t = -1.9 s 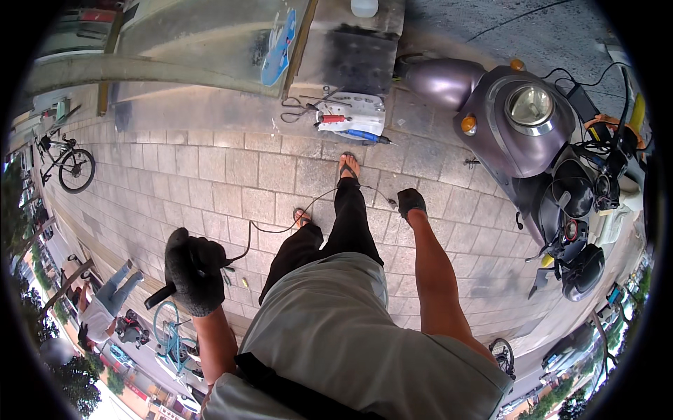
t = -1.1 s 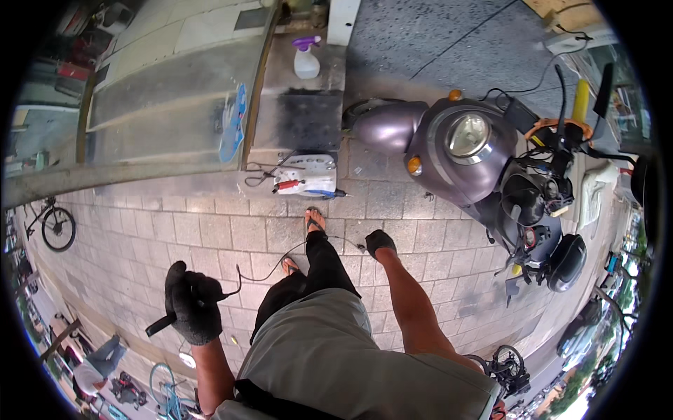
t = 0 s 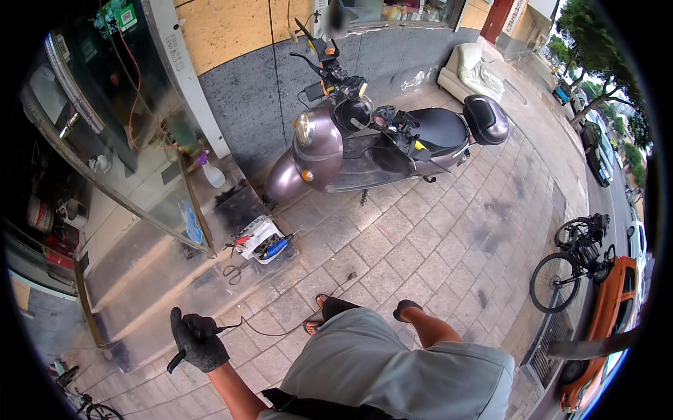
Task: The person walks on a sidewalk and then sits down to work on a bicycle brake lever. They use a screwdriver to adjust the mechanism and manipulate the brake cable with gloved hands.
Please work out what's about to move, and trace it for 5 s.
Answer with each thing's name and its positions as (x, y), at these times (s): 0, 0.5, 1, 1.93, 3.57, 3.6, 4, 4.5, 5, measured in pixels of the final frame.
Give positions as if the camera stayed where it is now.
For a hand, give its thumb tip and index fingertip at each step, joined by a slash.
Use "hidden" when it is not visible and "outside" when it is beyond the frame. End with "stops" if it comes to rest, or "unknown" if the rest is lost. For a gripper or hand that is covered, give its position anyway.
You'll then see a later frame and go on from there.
black brake lever with cable: (196, 342) (285, 340) (449, 267) (501, 166) (496, 183) (499, 182) (507, 177) (499, 150) (493, 123)
left hand: (178, 324)/(173, 307) (274, 323)/(268, 300) (456, 245)/(443, 227) (504, 157)/(499, 156) (494, 181)/(489, 178) (496, 179)/(491, 176) (501, 173)/(497, 174) (492, 148)/(489, 149) (489, 123)/(486, 122)
right hand: (401, 314)/(400, 312) (425, 307)/(426, 308) (470, 345)/(469, 349) (500, 308)/(499, 312) (512, 143)/(512, 146) (510, 137)/(511, 139) (481, 104)/(480, 106) (451, 62)/(449, 64) (424, 52)/(421, 53)

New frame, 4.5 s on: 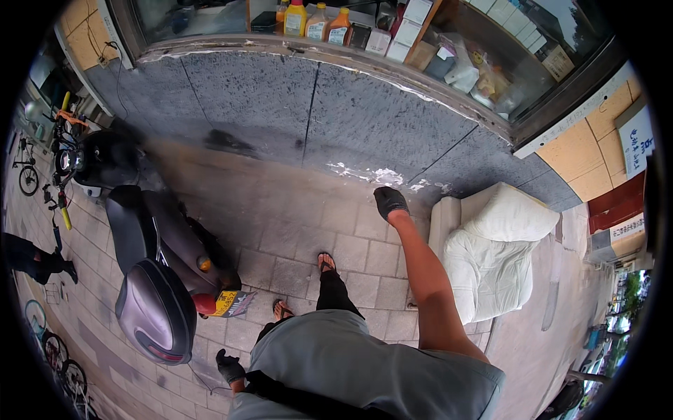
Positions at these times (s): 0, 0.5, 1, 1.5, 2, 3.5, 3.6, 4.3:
black brake lever with cable: (229, 366) (249, 349) (248, 333) (253, 329) (244, 311) outside outside hidden
thin metal spoke: hidden hidden hidden hidden hidden (125, 364) (130, 376) (112, 417)
left hand: (225, 354)/(221, 348) (247, 339)/(240, 331) (243, 321)/(237, 316) (250, 320)/(242, 315) (240, 301)/(233, 296) outside outside unknown
right hand: (376, 192)/(377, 191) (326, 128)/(326, 128) (262, 86)/(267, 84) (241, 47)/(247, 46) (243, 50)/(247, 50) (164, 358)/(152, 361) (170, 378)/(162, 379) outside

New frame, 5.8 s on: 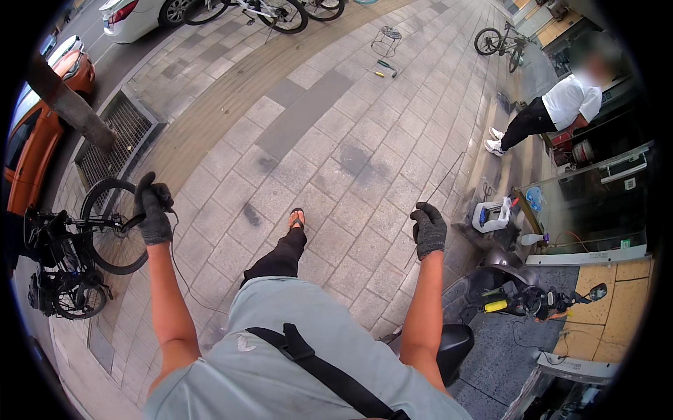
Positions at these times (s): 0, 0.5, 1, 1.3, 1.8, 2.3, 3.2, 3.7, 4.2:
black brake lever with cable: (154, 207) (238, 71) (286, 20) (299, 19) (309, 5) outside outside outside (379, 14)
thin metal spoke: (440, 185) (430, 121) (424, 93) (418, 52) (408, 46) hidden hidden (324, 10) hidden
left hand: (147, 189)/(151, 175) (241, 57)/(243, 57) (288, 11)/(284, 13) (299, 12)/(296, 14) (306, 0)/(303, 3) outside outside outside (374, 13)/(368, 15)
right hand: (416, 213)/(417, 205) (391, 259)/(390, 260) (423, 102)/(422, 105) (419, 60)/(419, 62) (414, 49)/(414, 53) (408, 16)/(408, 18) outside/(368, 0) (336, 7)/(334, 9) (336, 7)/(333, 9)

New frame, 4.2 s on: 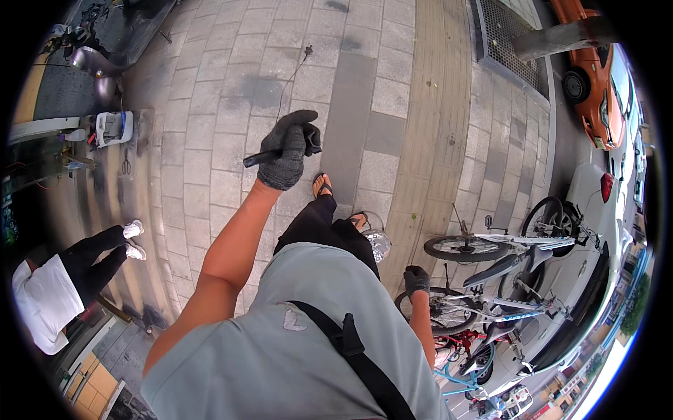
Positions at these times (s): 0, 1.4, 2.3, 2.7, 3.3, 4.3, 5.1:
black brake lever with cable: (291, 147) (294, 156) (313, 166) (319, 180) (313, 162) (306, 139) (305, 154)
thin metal spoke: hidden (350, 109) (356, 126) (368, 140) (356, 113) (327, 115) (335, 120)
left hand: (301, 128)/(312, 116) (288, 146)/(292, 137) (309, 160)/(312, 145) (315, 179)/(317, 162) (308, 161)/(310, 146) (303, 134)/(308, 124) (321, 146)/(299, 130)
right hand: (406, 272)/(407, 268) (354, 133)/(355, 133) (350, 138)/(347, 137) (363, 150)/(359, 148) (354, 122)/(350, 125) (314, 121)/(308, 118) (327, 124)/(321, 120)

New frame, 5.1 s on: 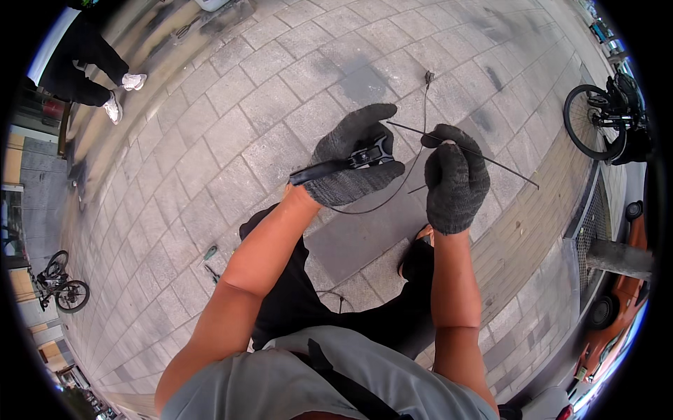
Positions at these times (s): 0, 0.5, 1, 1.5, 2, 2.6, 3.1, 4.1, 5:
black brake lever with cable: (360, 159) (364, 164) (364, 177) (360, 174) (339, 153) (357, 166) (372, 170) (371, 170) (339, 169)
thin metal spoke: (465, 150) (478, 176) (481, 171) (480, 169) (376, 128) (375, 142) (386, 130) (379, 142) (477, 165)
left hand: (399, 173)/(391, 110) (397, 175)/(396, 119) (395, 196)/(405, 140) (389, 194)/(400, 143) (363, 149)/(366, 107) (379, 155)/(379, 118) (371, 181)/(381, 115) (382, 232)/(382, 122) (368, 218)/(358, 137)
right hand: (448, 143)/(441, 130) (440, 167)/(431, 155) (425, 170)/(419, 158) (443, 166)/(437, 149) (315, 226)/(381, 138) (325, 212)/(372, 133) (356, 187)/(388, 148) (366, 171)/(386, 139) (447, 154)/(427, 142)

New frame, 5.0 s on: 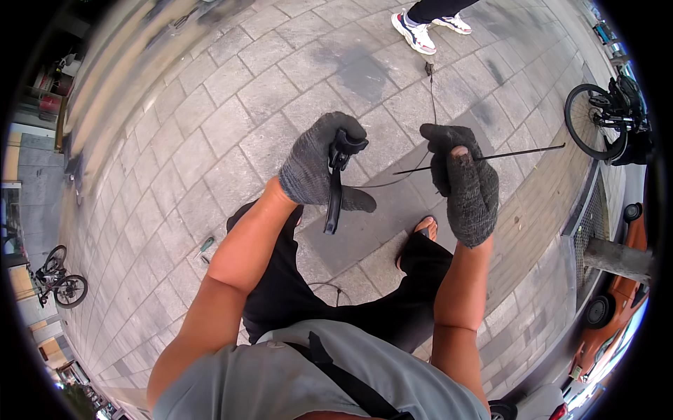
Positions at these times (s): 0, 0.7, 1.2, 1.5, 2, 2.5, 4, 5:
thin metal spoke: (482, 159) (446, 205) (439, 213) (428, 206) (406, 207) (400, 211) (387, 214) (418, 177)
left hand: (368, 210)/(358, 127) (365, 218)/(357, 131) (366, 198)/(365, 142) (371, 204)/(367, 139) (365, 196)/(362, 133) (357, 193)/(354, 133) (358, 189)/(355, 134) (368, 178)/(360, 131)
right hand: (451, 146)/(430, 134) (396, 182)/(393, 171) (386, 190)/(392, 177) (387, 186)/(392, 179) (374, 187)/(382, 177) (372, 188)/(377, 180) (362, 191)/(373, 185) (379, 169)/(385, 163)

